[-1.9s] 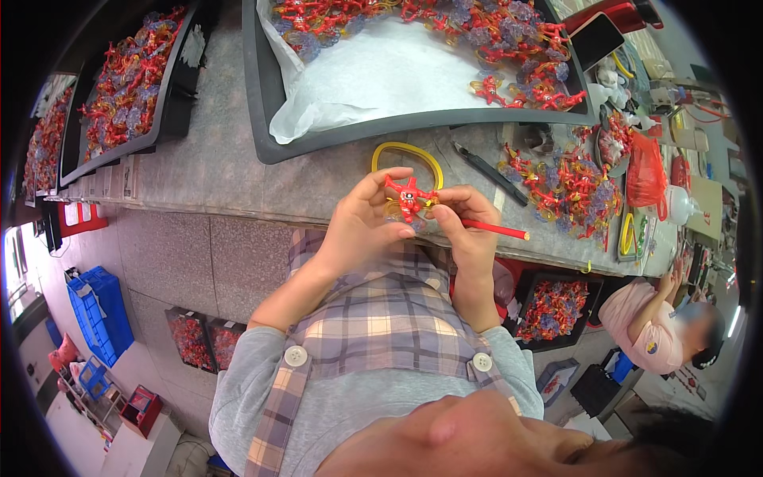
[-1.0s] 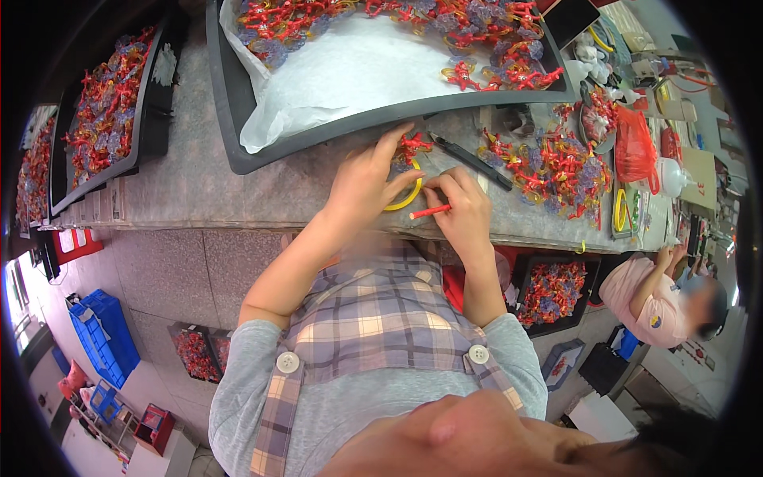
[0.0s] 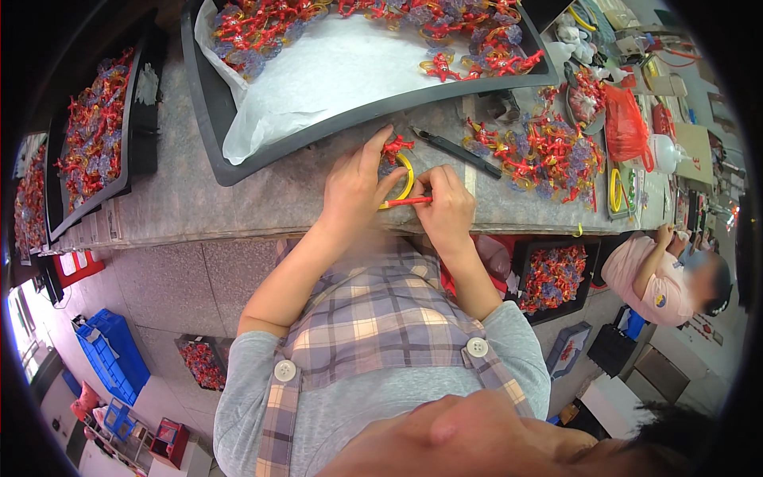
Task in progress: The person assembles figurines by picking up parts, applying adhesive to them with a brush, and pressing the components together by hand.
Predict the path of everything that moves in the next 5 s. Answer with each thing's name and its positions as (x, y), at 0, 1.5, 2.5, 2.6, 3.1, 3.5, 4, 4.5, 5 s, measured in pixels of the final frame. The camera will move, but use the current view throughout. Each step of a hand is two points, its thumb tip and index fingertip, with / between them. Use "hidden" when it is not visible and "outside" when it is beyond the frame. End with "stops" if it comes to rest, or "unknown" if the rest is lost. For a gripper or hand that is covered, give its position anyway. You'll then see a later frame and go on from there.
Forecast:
red-handled brush: (414, 200) (428, 207) (433, 39) (436, 35) (435, 196) (434, 189) (455, 201) (459, 208) (499, 206)
red figurine with purple base: (393, 150) (394, 172) hidden hidden hidden hidden hidden hidden hidden
red figurine with purple base: (440, 67) (440, 67) (453, 60) (452, 51) (361, 173) (362, 202) (376, 186) stops
left hand: (403, 172)/(389, 127) (408, 202)/(391, 141) (372, 189)/(377, 152) (372, 189)/(377, 154) (347, 170)/(364, 140) (324, 162)/(370, 144) (384, 226)/(365, 148) (382, 223)/(370, 161) (380, 225)/(367, 160)
right hand: (418, 183)/(425, 184) (414, 173)/(417, 160) (461, 45)/(454, 41) (463, 41)/(455, 35) (392, 184)/(388, 166) (384, 189)/(373, 177) (396, 191)/(398, 172) (395, 198)/(402, 179) (514, 197)/(453, 163)

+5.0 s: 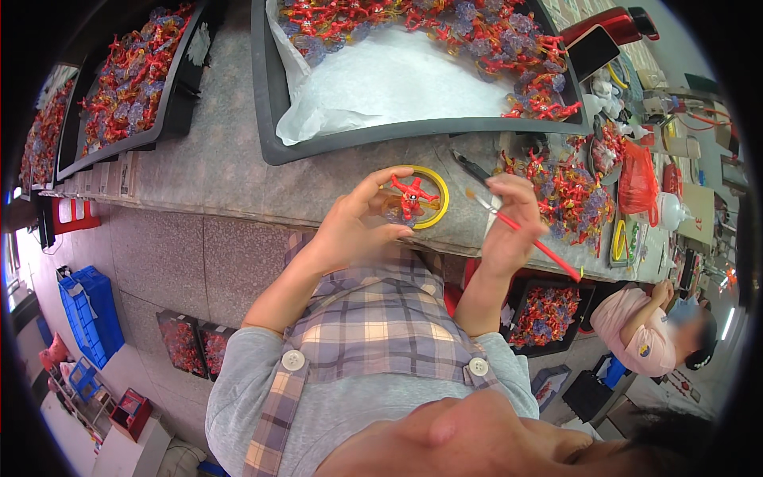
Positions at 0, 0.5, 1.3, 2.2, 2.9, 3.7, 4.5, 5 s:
red-handled brush: (525, 235) (520, 235) (489, 212) (491, 232) (458, 258) (464, 250) (466, 242) (468, 244)
red figurine with purple base: (409, 198) (407, 201) (407, 205) (411, 216) stops
left hand: (409, 234)/(409, 171) (413, 232)/(407, 174) (415, 228)/(409, 174) (417, 236)/(415, 184) (401, 223)/(416, 167) (399, 220)/(409, 154) (407, 232)/(415, 177) (413, 241)/(416, 199)
right hand: (541, 229)/(488, 189) (503, 201)/(469, 204) (432, 165)/(434, 177) (448, 186)/(444, 203) (412, 235)/(431, 219) (420, 233)/(438, 219) (432, 231)/(437, 215) (436, 216)/(430, 211)

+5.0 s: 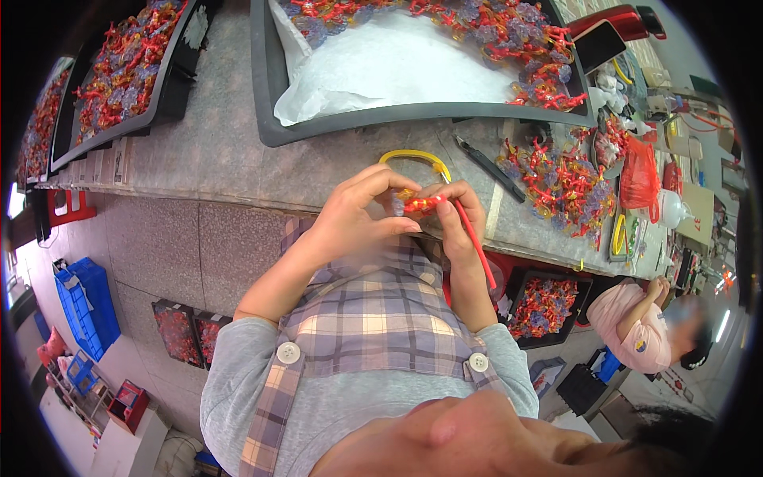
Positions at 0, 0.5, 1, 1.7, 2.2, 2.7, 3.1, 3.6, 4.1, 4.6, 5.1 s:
red-handled brush: (470, 233) (477, 231) (423, 204) (421, 218) (490, 212) (478, 213) (455, 222) (460, 212) (453, 229) (462, 225) (525, 222)
yellow tape roll: (415, 181) (415, 181) (383, 173) stops
red figurine with purple base: (415, 204) (432, 171) (435, 158) (430, 155) (429, 154) (434, 174) (428, 181) (427, 185) (425, 190) (439, 195) (488, 175)
left hand: (413, 229)/(416, 185) (428, 182)/(436, 153) (419, 166)/(426, 140) (420, 162)/(422, 141) (422, 161)/(420, 141) (431, 179)/(430, 164) (425, 189)/(418, 169) (424, 196)/(418, 174) (423, 201)/(418, 179) (424, 209)/(429, 175) (460, 197)/(464, 156)
right hand: (437, 203)/(431, 197) (479, 195)/(472, 183) (426, 185)/(433, 183) (424, 195)/(431, 190) (470, 180)/(471, 175) (450, 177)/(453, 167) (443, 178)/(455, 157) (437, 188)/(444, 176) (438, 196)/(440, 184) (443, 210)/(449, 200) (493, 185)/(501, 177)

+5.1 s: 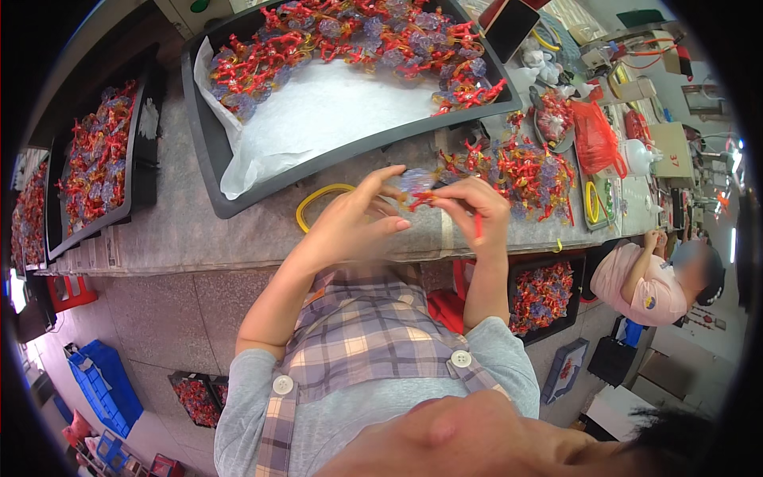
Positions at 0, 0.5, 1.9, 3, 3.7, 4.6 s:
red-handled brush: (478, 223) (431, 244) (484, 188) (428, 225) (439, 226) (439, 240)
red figurine with purple base: (418, 191) (381, 200) (456, 181) stops
red figurine with purple base: hidden hidden (237, 91) (369, 216) (363, 220) (364, 226)
left hand: (406, 217)/(402, 179) (381, 211)/(383, 194) (247, 90)/(241, 82) (352, 208)/(351, 204) (373, 254)/(353, 192) (369, 253)/(352, 200)
right hand: (438, 197)/(442, 188) (402, 213)/(406, 202) (488, 187)/(489, 175) (378, 214)/(374, 192) (390, 220)/(380, 199) (387, 234)/(388, 224)

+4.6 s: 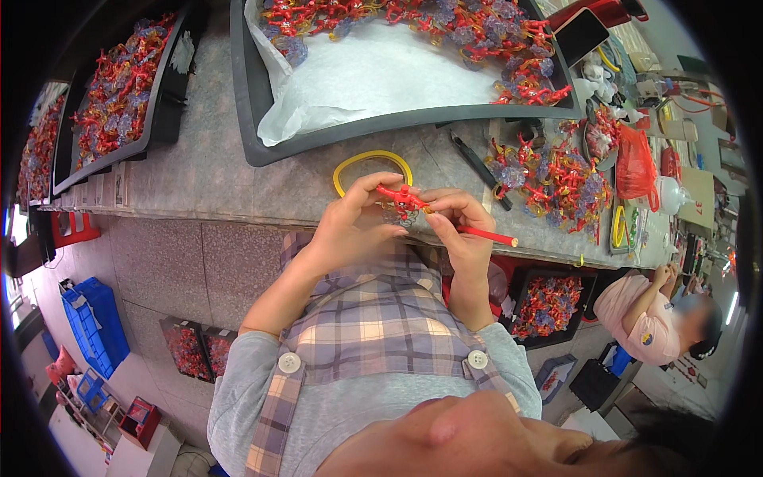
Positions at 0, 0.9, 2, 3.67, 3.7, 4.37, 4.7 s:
red-handled brush: (479, 233) (477, 236) (490, 227) (420, 229) (424, 229) (419, 224) (421, 233)
red figurine with purple base: (404, 203) (402, 214) (399, 202) (401, 150) stops
left hand: (402, 232)/(396, 173) (407, 252)/(396, 189) (407, 237)/(389, 177) (420, 174)/(396, 127) stops
right hand: (427, 216)/(430, 205) (424, 217)/(430, 209) (455, 198)/(450, 196) (424, 215)/(430, 210) (427, 216)/(433, 211) (423, 207)/(428, 200) (427, 215)/(432, 210)

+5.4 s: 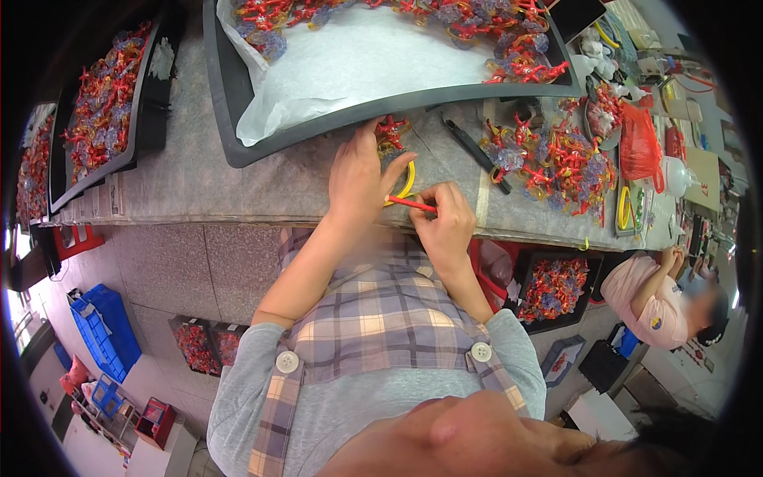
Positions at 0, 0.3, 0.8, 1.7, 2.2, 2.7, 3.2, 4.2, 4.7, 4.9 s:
red-handled brush: (418, 205) (478, 200) (495, 169) (491, 159) (549, 50) (507, 48) (504, 41) (483, 164) (481, 183) (482, 189)
red figurine with purple base: (390, 134) (388, 136) (401, 157) (455, 144) hidden hidden hidden hidden hidden hidden
red figurine with purple base: hidden hidden hidden hidden hidden (512, 67) (504, 68) (402, 161) (400, 175) (400, 179)
left hand: (411, 156)/(378, 112) (408, 157)/(376, 114) (418, 190)/(388, 134) (414, 192)/(388, 122) (383, 178)/(379, 140) (378, 176)/(378, 144) (382, 174)/(383, 142) (398, 198)/(379, 124) (406, 213)/(384, 135) (403, 215)/(383, 135)
right hand: (418, 202)/(426, 200) (454, 177)/(458, 172) (440, 151)/(442, 142) (474, 151)/(481, 143) (549, 63)/(559, 61) (517, 80)/(535, 65) (509, 72)/(524, 58) (420, 158)/(425, 146) (420, 179)/(423, 164) (428, 180)/(428, 160)

